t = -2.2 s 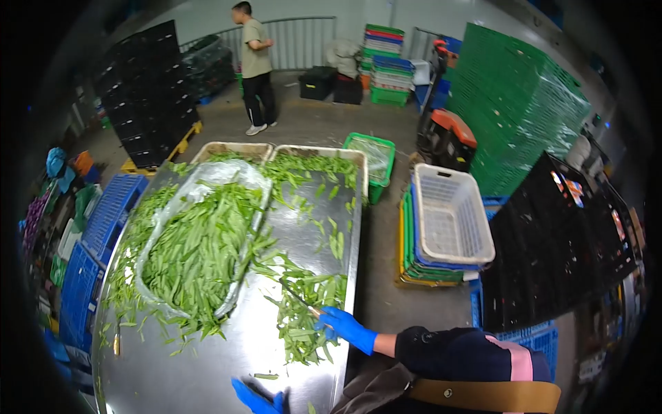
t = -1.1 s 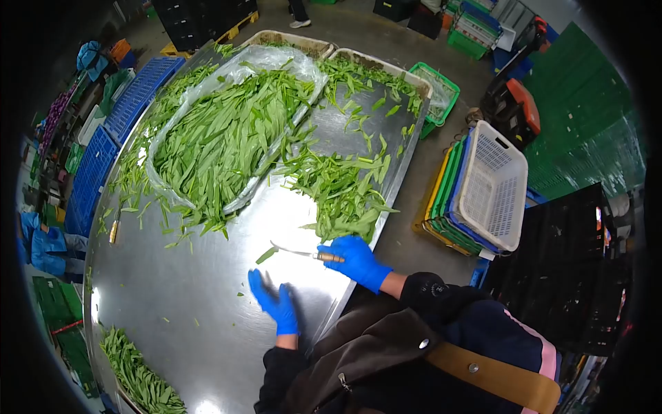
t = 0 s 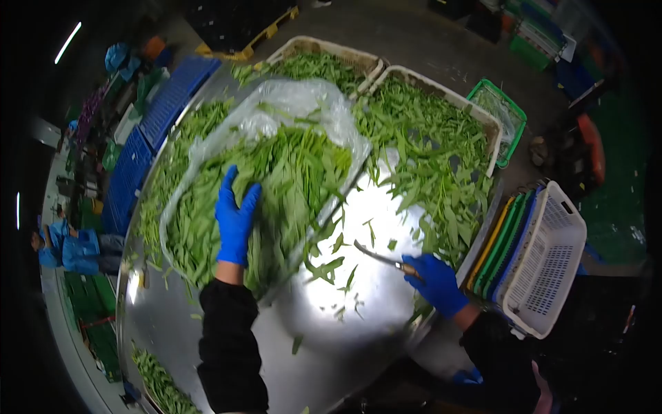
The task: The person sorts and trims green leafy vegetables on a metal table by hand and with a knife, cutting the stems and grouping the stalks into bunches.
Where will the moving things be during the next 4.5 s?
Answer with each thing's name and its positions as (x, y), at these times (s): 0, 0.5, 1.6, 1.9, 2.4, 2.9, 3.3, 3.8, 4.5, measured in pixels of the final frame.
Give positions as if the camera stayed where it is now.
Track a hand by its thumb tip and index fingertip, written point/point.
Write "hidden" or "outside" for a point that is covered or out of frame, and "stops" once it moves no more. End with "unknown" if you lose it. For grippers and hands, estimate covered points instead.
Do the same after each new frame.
curved knife with wooden handle: (391, 262) (395, 261) (386, 301) (386, 301) (386, 301) (386, 301) (386, 301) (386, 301) (383, 295)
left hand: (257, 195)/(235, 174) (301, 249)/(295, 220) unknown

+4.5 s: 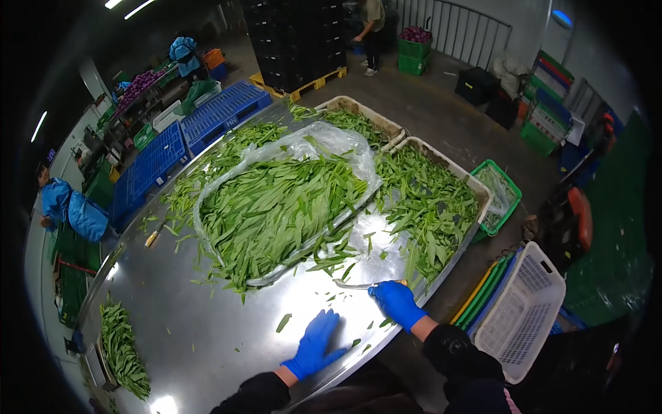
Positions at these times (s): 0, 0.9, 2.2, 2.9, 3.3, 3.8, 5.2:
bunch of leafy green stalks: hidden (325, 187) (326, 173) (325, 186) (326, 184) (324, 172) (297, 163)
left hand: (344, 347)/(331, 316) (331, 166)/(313, 155) (326, 162)/(322, 150) (336, 180)/(322, 159) (334, 176)/(321, 153) (325, 165)/(316, 142) (296, 178)/(282, 158)
right hand: (377, 296)/(374, 290) (381, 293)/(377, 283) (378, 291)/(376, 281) (343, 208)/(344, 193) (344, 205)/(344, 191) (349, 197)/(348, 184) (321, 140)/(319, 132)

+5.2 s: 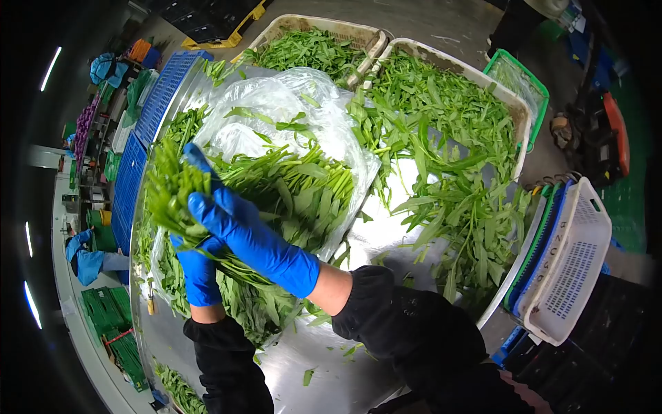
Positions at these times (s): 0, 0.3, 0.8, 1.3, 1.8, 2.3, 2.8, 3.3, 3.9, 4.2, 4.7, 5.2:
curved knife with wooden handle: (393, 341) (393, 341) (393, 341) (393, 341) (393, 341) (387, 349) (345, 368) (255, 398) (269, 382) (272, 383) (272, 383) (327, 407)
bunch of leafy green stalks: (202, 223) (212, 224) (209, 221) (224, 213) (168, 258) (204, 412) (265, 393) (266, 394) (268, 397) (269, 392) stops
left hand: (222, 228)/(189, 201) (222, 232)/(189, 208) (221, 233)/(193, 209) (235, 221)/(219, 194) (180, 283)/(166, 265) outside/(192, 408) (293, 406)/(247, 391) (245, 389)/(232, 378) (269, 408)/(237, 380) (290, 402)/(244, 387) (283, 394)/(244, 382) (280, 392)/(245, 383)
right hand: (191, 204)/(200, 152) (260, 183)/(242, 138) (256, 179)/(255, 161) (237, 182)/(228, 171) (275, 220)/(265, 180) (393, 354)/(391, 333) (362, 385)/(356, 379) (275, 411)/(259, 400) (283, 399)/(273, 389) (281, 397)/(274, 389) (277, 393)/(282, 387) outside/(337, 410)

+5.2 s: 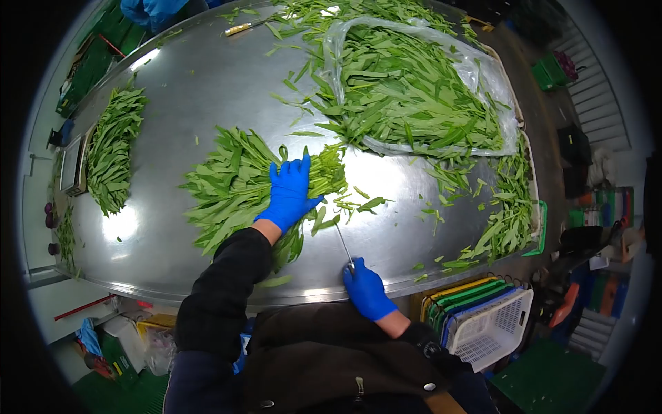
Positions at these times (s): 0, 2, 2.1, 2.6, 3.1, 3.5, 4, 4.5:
curved knife with wooden handle: (345, 252) (369, 230) stops
left hand: (321, 199)/(306, 156) (199, 284)/(185, 263) unknown
right hand: (345, 267)/(352, 263) (326, 130)/(335, 113) unknown

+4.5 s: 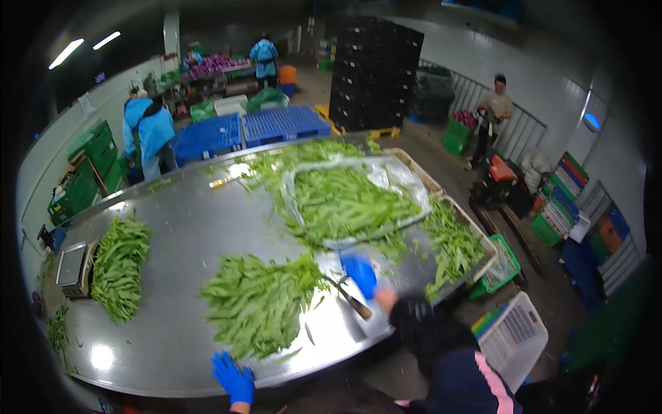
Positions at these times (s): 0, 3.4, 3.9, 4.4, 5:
right hand: (341, 270)/(340, 258) (327, 336)/(331, 338) stops

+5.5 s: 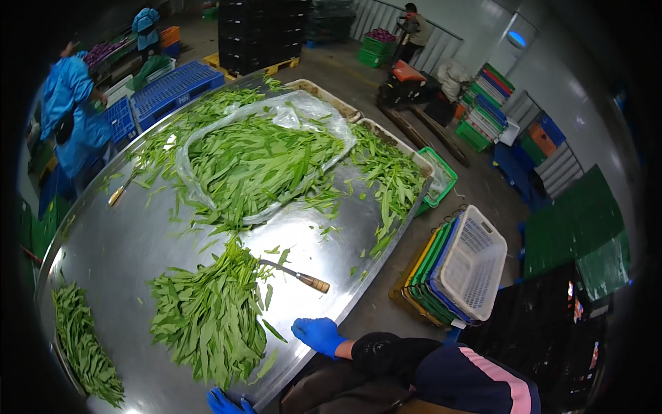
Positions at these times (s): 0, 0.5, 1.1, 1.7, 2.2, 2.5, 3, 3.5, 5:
bunch of leafy green stalks: (211, 313) (211, 313) (219, 313) (223, 311) (219, 302) (219, 296) stops
left hand: (242, 400)/(214, 391) (200, 390)/(183, 381) (189, 278)/(182, 265) (209, 320)/(177, 294) (236, 338)/(186, 306) (230, 334)/(187, 301) (216, 327)/(191, 305) (224, 336)/(188, 304) (226, 337)/(182, 306)
right hand: (295, 330)/(298, 328) (291, 329)/(295, 332) (267, 331)/(275, 329) (233, 337)/(247, 344) (231, 341)/(230, 338) (232, 337)/(234, 337) (309, 319)/(303, 317) (312, 317)/(313, 319) (308, 318)/(304, 316)

